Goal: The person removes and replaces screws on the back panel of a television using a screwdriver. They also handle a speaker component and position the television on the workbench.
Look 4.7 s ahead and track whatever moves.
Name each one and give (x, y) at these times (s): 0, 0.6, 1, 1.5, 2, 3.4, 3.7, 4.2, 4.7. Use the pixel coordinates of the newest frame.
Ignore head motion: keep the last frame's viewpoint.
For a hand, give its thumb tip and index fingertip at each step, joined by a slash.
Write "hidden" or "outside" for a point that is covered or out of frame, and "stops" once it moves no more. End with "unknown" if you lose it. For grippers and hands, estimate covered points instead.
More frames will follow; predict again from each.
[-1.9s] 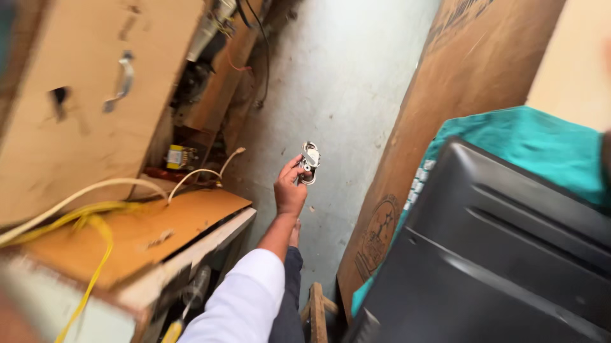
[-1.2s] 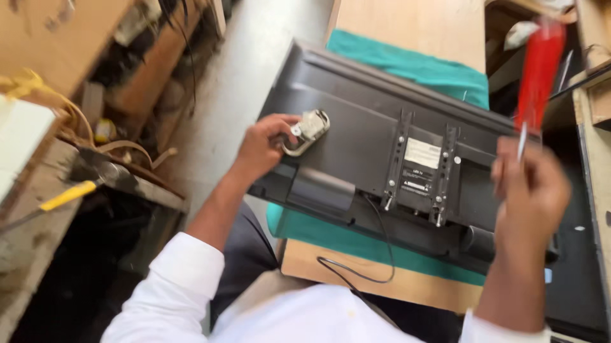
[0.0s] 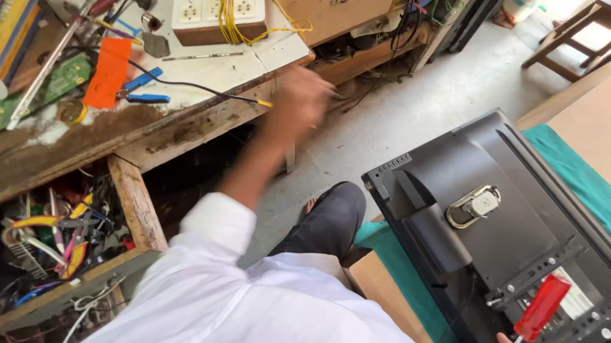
small oval metal speaker: (474, 206) (474, 206) (474, 206) (486, 178) (453, 165) stops
long red-handled screwdriver: (528, 329) (520, 328) (546, 332) outside outside outside outside outside outside
left hand: (324, 94)/(325, 91) (212, 31)/(213, 34) (374, 118)/(378, 113) (457, 181)/(478, 162) (438, 186)/(464, 154) (439, 185)/(465, 155) (443, 207)/(469, 175) (560, 309)/(593, 308) (546, 304)/(558, 315)
right hand: (482, 307)/(482, 307) (498, 341)/(500, 333) (512, 339)/(515, 323) outside outside outside outside outside outside

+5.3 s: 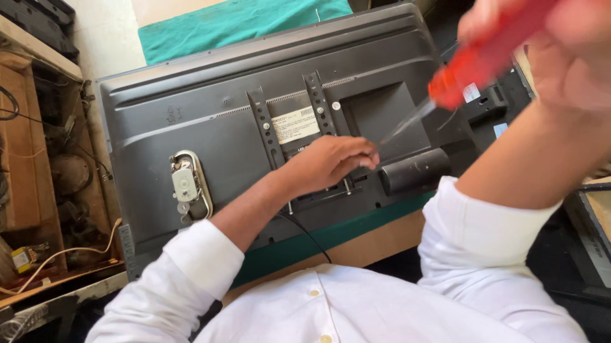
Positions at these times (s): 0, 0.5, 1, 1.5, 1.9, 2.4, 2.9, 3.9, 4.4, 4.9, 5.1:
long red-handled screwdriver: (439, 97) (443, 76) (431, 92) (409, 72) (403, 67) (423, 99) (441, 94) (547, 29) (448, 7) (421, 13) (417, 14)
left hand: (367, 163)/(374, 156) (364, 157)/(383, 142) (368, 161)/(375, 153) (366, 164)/(372, 154) (364, 163)/(370, 151) (355, 167)/(375, 149) (373, 167)/(371, 150) (369, 161)/(365, 156) (373, 110)/(373, 106) (374, 120)/(366, 116) (373, 122)/(364, 118)
right hand: (524, 8)/(504, 43) outside (403, 112)/(413, 94) (389, 95)/(390, 66) (387, 94)/(388, 58) (417, 128)/(425, 74) (438, 108)/(426, 79) (483, 71)/(486, 26) (422, 29)/(431, 10) (404, 32)/(408, 19) (401, 34)/(406, 22)

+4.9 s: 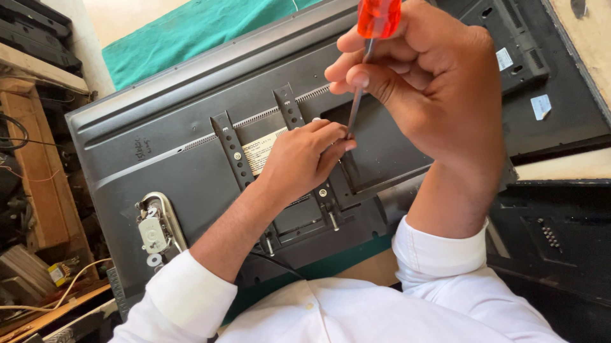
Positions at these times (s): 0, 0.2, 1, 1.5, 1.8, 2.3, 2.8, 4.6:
long red-handled screwdriver: (373, 36) (370, 37) (399, 100) (429, 141) (397, 114) (419, 131) (375, 97) (440, 223)
left hand: (352, 146)/(344, 141) (353, 147)/(342, 142) (355, 159)/(341, 150) (354, 162)/(350, 149) (351, 159)/(362, 140) (356, 158)/(356, 145) (362, 152)/(346, 141) (181, 188)/(188, 169)
right hand: (355, 63)/(356, 48) (352, 66)/(356, 50) (469, 70)/(390, 73) (499, 116)/(421, 65) (443, 124)/(400, 71) (400, 131)/(403, 72) (348, 132)/(366, 85) (441, 215)/(453, 182)

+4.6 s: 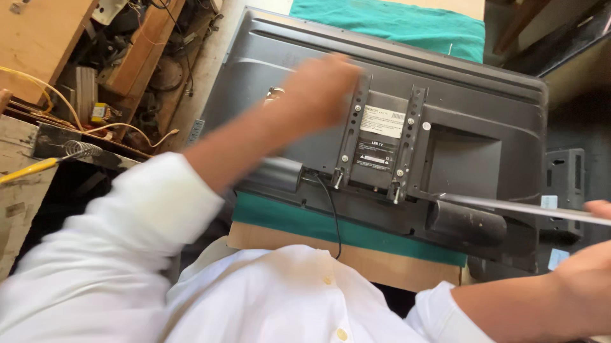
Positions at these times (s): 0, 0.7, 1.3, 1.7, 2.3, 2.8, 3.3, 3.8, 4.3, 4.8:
long red-handled screwdriver: (582, 216) (481, 256) (356, 181) (337, 188) (308, 189) (285, 210) (329, 171) (331, 176) (370, 187) (338, 177)
left hand: (333, 104)/(348, 96) (286, 102)/(298, 102) (325, 209)/(330, 200) (316, 203)/(324, 196) (312, 200)/(321, 194) (314, 206)/(336, 196) (327, 200)/(319, 183) (318, 201)/(321, 184) (287, 201)/(292, 193) (315, 201)/(319, 189)
right hand: (598, 206)/outside (448, 248)/(470, 230) (338, 187)/(347, 169) (327, 195)/(355, 153) (318, 181)/(373, 147) (337, 202)/(326, 164) (314, 181)/(313, 168) (319, 192)/(315, 172) (342, 195)/(343, 166) (330, 186)/(321, 169)

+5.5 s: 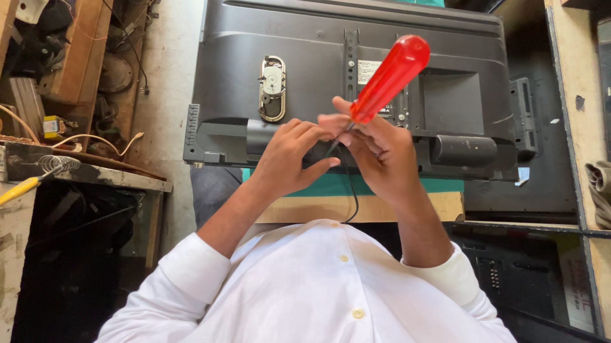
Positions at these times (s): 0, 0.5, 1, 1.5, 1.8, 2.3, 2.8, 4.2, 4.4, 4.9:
long red-handled screwdriver: (358, 116) (388, 104) (408, 165) (367, 167) (366, 161) (397, 163) (565, 198) (507, 152) (500, 143) (528, 136)
left hand: (334, 164)/(327, 142) (310, 170)/(309, 145) (306, 189)/(309, 185) (303, 185)/(322, 175) (304, 186)/(321, 174) (308, 177)/(320, 176) (286, 102)/(288, 100) (343, 169)/(338, 134) (459, 180)/(498, 135) (566, 157)/(550, 116)
right hand: (338, 136)/(338, 107) (363, 125)/(365, 86) (377, 167)/(381, 151) (350, 164)/(348, 152) (349, 162)/(347, 152) (369, 170)/(377, 150) (506, 187)/(526, 182) (477, 154)/(492, 153) (468, 152)/(480, 150) (469, 153)/(478, 148)

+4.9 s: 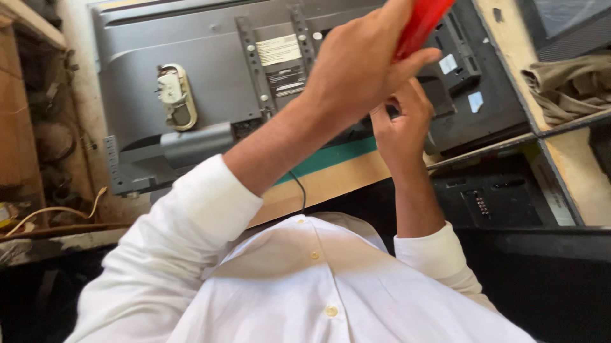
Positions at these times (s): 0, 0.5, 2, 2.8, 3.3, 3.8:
long red-handled screwdriver: (403, 52) (401, 35) (399, 68) (455, 56) (456, 58) (440, 56)
small screw: hidden hidden hidden (345, 137) (313, 147) hidden
left hand: (434, 57)/(405, 25) (445, 44)/(398, 29) (311, 121)/(312, 113) (315, 157)/(317, 150) (316, 156)/(323, 143) (194, 111)/(201, 96)
right hand: (368, 89)/(375, 82) (359, 88)/(368, 82) (366, 94)/(371, 80) (405, 85)/(424, 54) (397, 89)/(421, 51) (385, 78)/(411, 44)

